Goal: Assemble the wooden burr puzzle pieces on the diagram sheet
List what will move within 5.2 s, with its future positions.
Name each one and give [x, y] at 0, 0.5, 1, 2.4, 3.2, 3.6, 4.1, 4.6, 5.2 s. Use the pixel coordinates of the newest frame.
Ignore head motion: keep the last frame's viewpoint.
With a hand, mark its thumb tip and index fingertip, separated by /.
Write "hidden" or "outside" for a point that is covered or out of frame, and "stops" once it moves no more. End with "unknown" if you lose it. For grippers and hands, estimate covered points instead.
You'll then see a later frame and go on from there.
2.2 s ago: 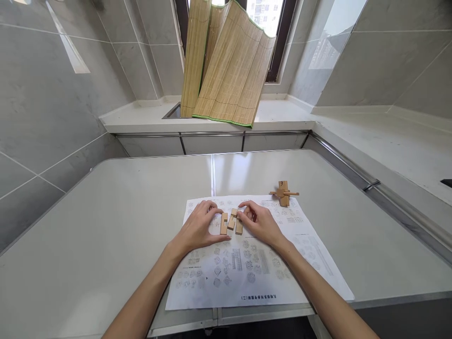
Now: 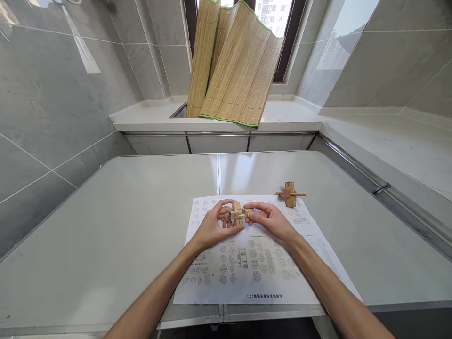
light notched wooden block: [238, 215] [242, 218] [238, 213] [233, 207] [241, 217] [246, 223] [240, 215] [241, 218] [247, 204]
light notched wooden block: [241, 214] [240, 211] [236, 208] [231, 202] [237, 211] [238, 217] [232, 210] [234, 215] [247, 204]
light notched wooden block with end mark: hidden hidden hidden [247, 209] [248, 214] [247, 220] [241, 208] [243, 213] [248, 201]
left hand: [244, 229]/[237, 204] [249, 233]/[242, 206] [246, 226]/[237, 203] [240, 217]/[231, 197] [249, 232]/[242, 205] [252, 240]/[247, 210] [246, 227]/[238, 203] [247, 231]/[241, 205] [242, 220]/[232, 195]
right hand: [248, 214]/[242, 209] [248, 210]/[243, 207] [248, 206]/[244, 204] [251, 207]/[238, 210] [249, 210]/[244, 229] [246, 218]/[245, 233] [247, 208]/[245, 218] [247, 209]/[252, 229] [253, 200]/[254, 217]

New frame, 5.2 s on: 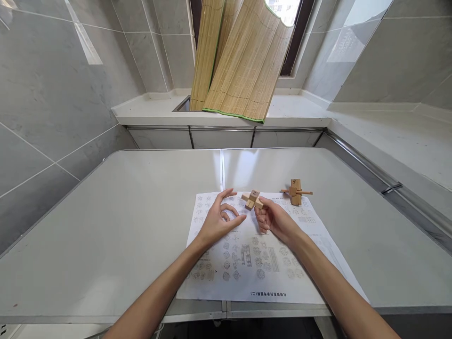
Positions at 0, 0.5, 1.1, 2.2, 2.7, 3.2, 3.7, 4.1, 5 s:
light notched wooden block: [251, 201] [271, 191] [281, 190] stops
light notched wooden block: [251, 201] [269, 191] [279, 190] stops
light notched wooden block with end mark: [253, 198] [272, 188] [281, 188] stops
left hand: [246, 216]/[236, 191] [245, 215]/[239, 199] [244, 213]/[241, 204] [243, 212]/[241, 207] [243, 210]/[240, 220] stops
right hand: [258, 196]/[259, 214] [270, 189]/[268, 199] [285, 190]/[281, 196] [254, 203]/[258, 207] [244, 215]/[248, 222] stops

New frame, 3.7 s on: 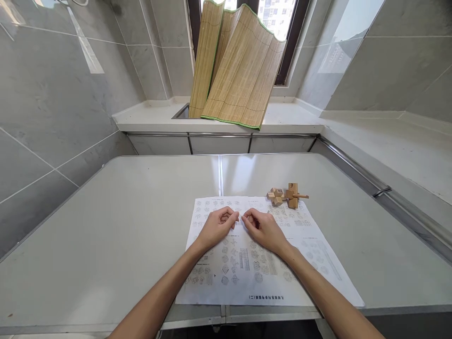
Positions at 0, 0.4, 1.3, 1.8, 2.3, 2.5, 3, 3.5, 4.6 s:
flat brown wooden piece with open notch: [293, 195] [293, 195] [293, 195] [293, 195] [293, 195] [293, 195] [293, 195] [292, 190] [297, 183]
flat brown wooden piece with narrow notch: [299, 196] [299, 196] [299, 196] [299, 196] [299, 196] [299, 196] [299, 196] [297, 195] [299, 183]
flat brown wooden piece with closed slot: [290, 195] [290, 195] [290, 195] [290, 195] [290, 195] [290, 195] [290, 195] [289, 192] [297, 182]
right hand: [243, 218]/[245, 225] [244, 218]/[245, 224] [244, 217]/[246, 223] [244, 217]/[246, 223] [244, 217]/[246, 223] [244, 216]/[246, 223] [248, 208]/[250, 217] [300, 186]/[302, 199] [302, 188]/[308, 191]

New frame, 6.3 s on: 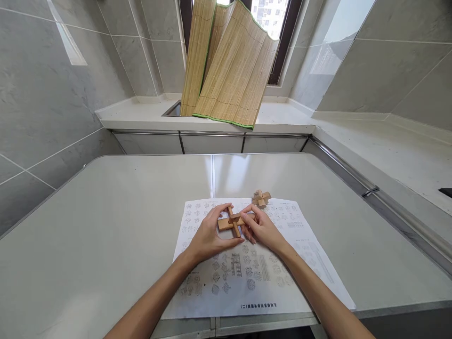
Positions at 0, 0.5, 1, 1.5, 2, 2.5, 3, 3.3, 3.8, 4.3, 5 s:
flat brown wooden piece with open notch: [232, 221] [231, 222] [229, 220] [224, 214] [225, 216] [213, 205] [221, 211] [223, 211] [229, 214] [231, 217] [228, 213]
flat brown wooden piece with narrow notch: [234, 223] [235, 224] [232, 227] [231, 227] [233, 227] [240, 215] [233, 233] [232, 232] stops
flat brown wooden piece with closed slot: [235, 218] [235, 219] [236, 223] [233, 222] [238, 225] [223, 212] [226, 216] [228, 214] [236, 217] [240, 219] [241, 218]
left hand: [242, 240]/[234, 207] [237, 227]/[235, 208] [232, 221]/[233, 223] [229, 216]/[230, 218] [229, 218]/[230, 221] [215, 203]/[213, 212] [218, 204]/[216, 214] [218, 204]/[216, 213] [227, 211]/[221, 215] [227, 212]/[220, 216] [224, 209]/[215, 213]
right hand: [240, 213]/[243, 218] [240, 213]/[243, 219] [239, 215]/[243, 221] [239, 215]/[240, 212] [230, 245]/[235, 204] [234, 228]/[240, 200] [231, 245]/[226, 214] [229, 245]/[225, 219] [229, 240]/[239, 196] [232, 236]/[237, 202] [234, 233]/[240, 204]

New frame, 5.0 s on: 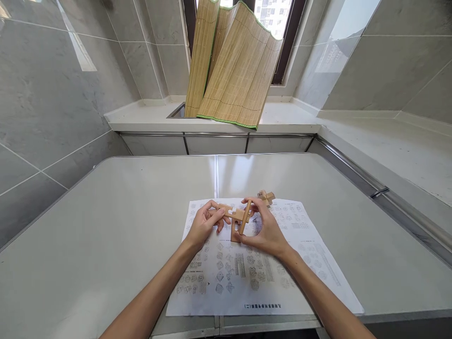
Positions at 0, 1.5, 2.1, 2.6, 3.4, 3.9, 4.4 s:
flat brown wooden piece with open notch: [232, 213] [219, 202] [223, 229] [226, 233] [225, 230] hidden hidden
flat brown wooden piece with closed slot: [245, 218] [251, 211] [244, 219] [248, 223] [241, 226] [235, 227] [212, 211]
left hand: [227, 209]/[219, 213] [209, 198]/[205, 206] [224, 210]/[219, 221] [224, 215]/[219, 223] [242, 237]/[243, 217] [245, 256]/[244, 215] [223, 216]/[220, 205]
right hand: [238, 233]/[243, 204] [243, 223]/[250, 196] [237, 234]/[241, 205] [244, 240]/[243, 209] [236, 242]/[234, 216] [234, 238]/[233, 208] [236, 225]/[235, 211]

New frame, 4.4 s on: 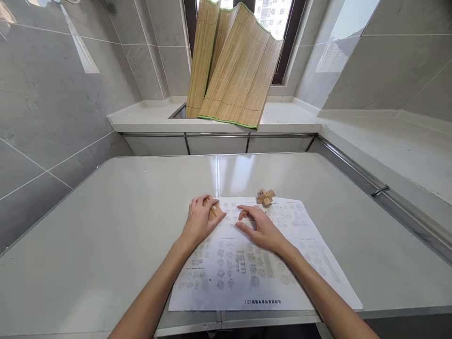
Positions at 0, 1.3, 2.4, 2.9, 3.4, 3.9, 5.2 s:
light notched wooden block: [266, 198] [270, 196] [242, 204] [231, 214] [233, 216] [232, 213] [221, 218]
light notched wooden block: [266, 198] [269, 196] [241, 204] [230, 216] [229, 214] [227, 211] [232, 204]
light notched wooden block with end mark: [264, 196] [266, 194] [239, 203] [230, 212] [236, 211] [235, 208] [240, 201]
flat brown wooden piece with closed slot: [213, 209] [207, 202] stops
left hand: [224, 214]/[221, 203] [232, 225]/[229, 231] [235, 220]/[228, 202] [235, 222]/[237, 211] [240, 227]/[234, 204] [240, 225]/[233, 204] [226, 224]/[226, 207]
right hand: [237, 223]/[236, 209] [265, 199]/[270, 205] [245, 210]/[242, 214] [233, 223]/[227, 233] [231, 223]/[236, 223] [236, 217]/[235, 217] [242, 210]/[241, 207]

